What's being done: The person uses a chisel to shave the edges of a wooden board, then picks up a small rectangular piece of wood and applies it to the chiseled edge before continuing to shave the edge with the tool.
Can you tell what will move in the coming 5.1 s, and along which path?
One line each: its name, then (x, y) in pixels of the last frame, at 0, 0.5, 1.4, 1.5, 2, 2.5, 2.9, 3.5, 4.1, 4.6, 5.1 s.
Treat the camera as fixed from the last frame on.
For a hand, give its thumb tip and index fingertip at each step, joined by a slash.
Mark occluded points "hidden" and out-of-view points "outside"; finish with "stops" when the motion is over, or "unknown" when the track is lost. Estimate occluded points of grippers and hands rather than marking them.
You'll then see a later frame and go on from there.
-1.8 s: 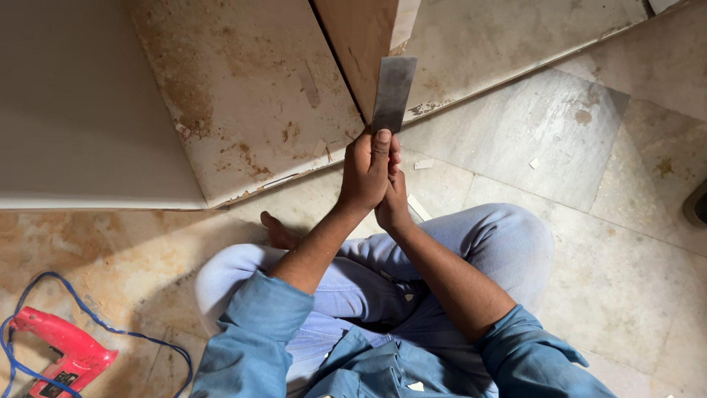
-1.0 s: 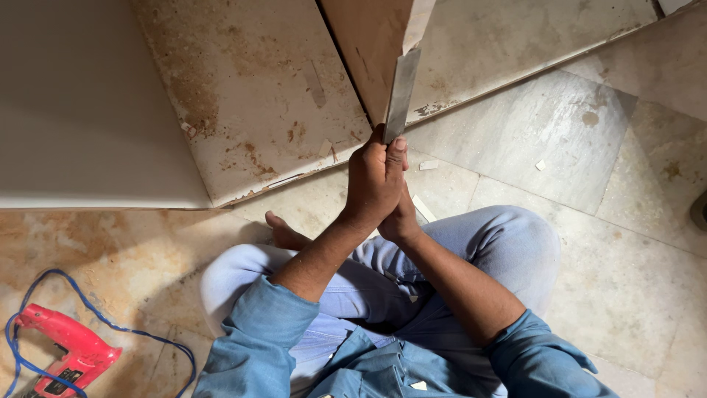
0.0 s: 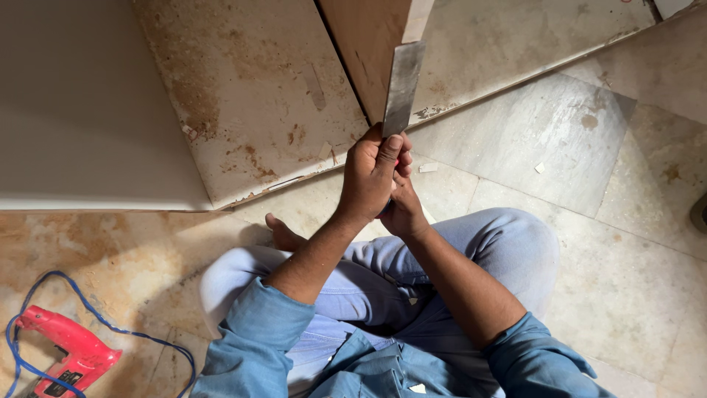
right hand: (389, 183)/(370, 163) (388, 178)/(380, 181) (391, 176)/(382, 174) (388, 177)/(380, 166) (385, 188)/(365, 181) (378, 182)/(368, 176) (380, 191)/(355, 179) (388, 187)/(377, 197) (383, 185)/(372, 180) (386, 191)/(364, 191) (393, 185)/(374, 182)

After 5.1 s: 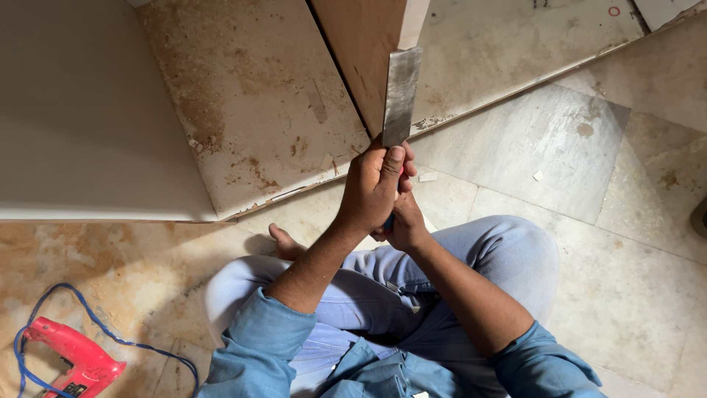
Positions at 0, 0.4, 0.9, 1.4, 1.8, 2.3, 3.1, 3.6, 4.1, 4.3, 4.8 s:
wide chisel with red and blue handle: (395, 133) (399, 130) (397, 133) (393, 134) (394, 138) (392, 133) (404, 129) (419, 123) stops
left hand: (399, 147)/(410, 163) (401, 143)/(408, 172) (407, 153)/(411, 153) (398, 150)/(407, 164) (396, 150)/(405, 177) (399, 149)/(399, 166) (409, 148)/(421, 146) (423, 152)/(437, 145) (421, 155)/(428, 149) (422, 155)/(425, 147) (423, 154)/(439, 153)
right hand: (390, 192)/(373, 189) (394, 187)/(382, 175) (393, 185)/(378, 177) (390, 184)/(377, 178) (392, 194)/(370, 199) (387, 196)/(364, 191) (412, 179)/(391, 186) (424, 162)/(410, 169) (421, 166)/(403, 175) (422, 166)/(405, 177) (421, 164)/(410, 175)

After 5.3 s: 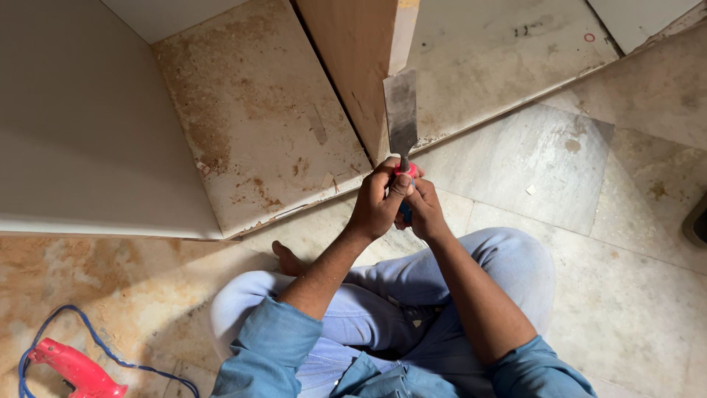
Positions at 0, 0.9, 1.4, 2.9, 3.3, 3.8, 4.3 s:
left hand: (408, 174)/(414, 173) (401, 179)/(405, 187) (391, 182)/(399, 189) (390, 181)/(411, 191) (385, 179)/(408, 192) (391, 178)/(405, 183) (389, 176)/(401, 187)
right hand: (409, 183)/(397, 199) (400, 197)/(385, 182) (388, 202)/(382, 183) (396, 196)/(384, 197) (395, 195)/(390, 188) (397, 203)/(385, 179) (394, 204)/(386, 180)

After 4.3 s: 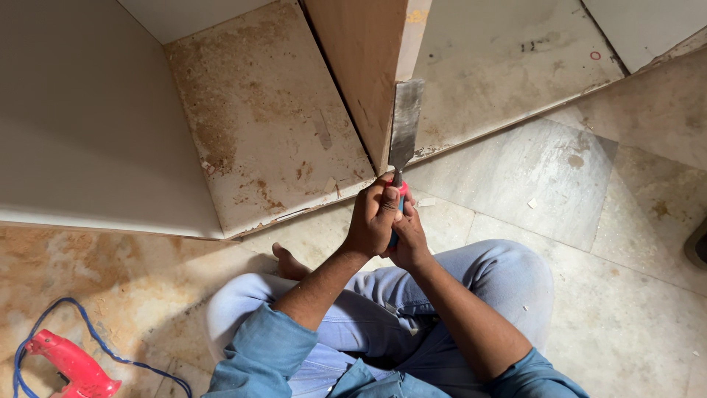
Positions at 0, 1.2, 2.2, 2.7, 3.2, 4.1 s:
wide chisel with red and blue handle: (401, 158) (402, 157) (405, 153) (414, 152) (455, 133) (375, 151)
left hand: (394, 185)/(405, 196) (397, 187)/(409, 198) (402, 187)/(416, 187) (408, 180)/(430, 190) (444, 187)/(448, 170) (373, 197)/(387, 189)
right hand: (398, 213)/(389, 189) (399, 211)/(390, 188) (405, 203)/(395, 188) (409, 197)/(399, 198) (443, 194)/(442, 178) (383, 214)/(372, 192)

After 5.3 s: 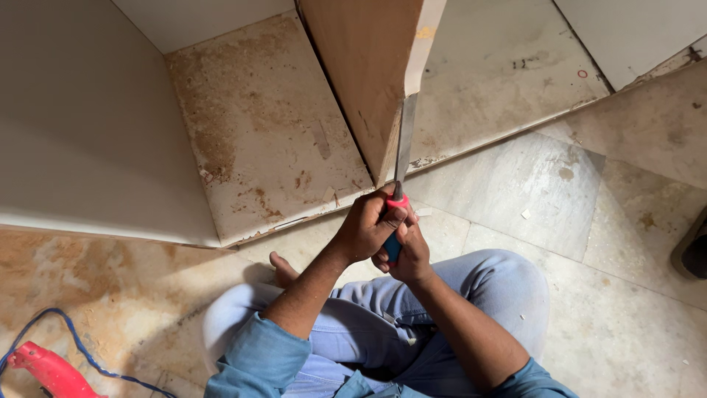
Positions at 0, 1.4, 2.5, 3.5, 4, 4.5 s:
wide chisel with red and blue handle: (401, 171) (392, 170) (404, 174) (443, 193) (434, 183) (410, 164)
left hand: (407, 211)/(406, 208) (388, 207)/(403, 215) (406, 210)/(410, 212) (412, 223)/(421, 210) (404, 213)/(415, 206) (396, 203)/(401, 191)
right hand: (406, 225)/(383, 212) (392, 223)/(381, 205) (393, 230)/(378, 221) (399, 240)/(410, 214) (393, 231)/(398, 213) (388, 223)/(396, 202)

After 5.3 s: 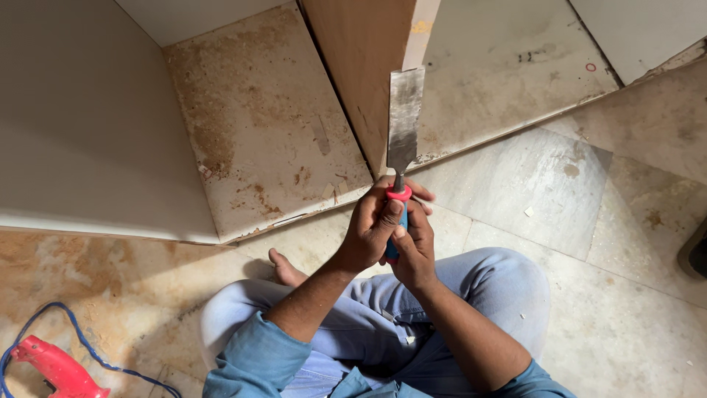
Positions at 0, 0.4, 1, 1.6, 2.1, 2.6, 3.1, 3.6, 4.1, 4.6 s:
wide chisel with red and blue handle: (401, 161) (402, 164) (407, 161) (418, 150) (418, 152) (411, 157) (412, 153) (403, 158) (411, 153) (402, 150)
left hand: (400, 203)/(412, 193) (413, 206)/(409, 198) (405, 200)/(414, 192) (413, 204)/(419, 179) (411, 204)/(422, 181) (409, 206)/(414, 178) (407, 211)/(410, 182) (397, 216)/(415, 196) (406, 203)/(413, 186) (388, 195)/(410, 196)
right hand: (399, 228)/(389, 202) (411, 226)/(382, 210) (402, 231)/(389, 196) (421, 212)/(412, 185) (412, 212)/(415, 184) (411, 214)/(409, 187) (417, 218)/(396, 197) (405, 219)/(387, 206) (413, 218)/(387, 205) (399, 205)/(370, 214)

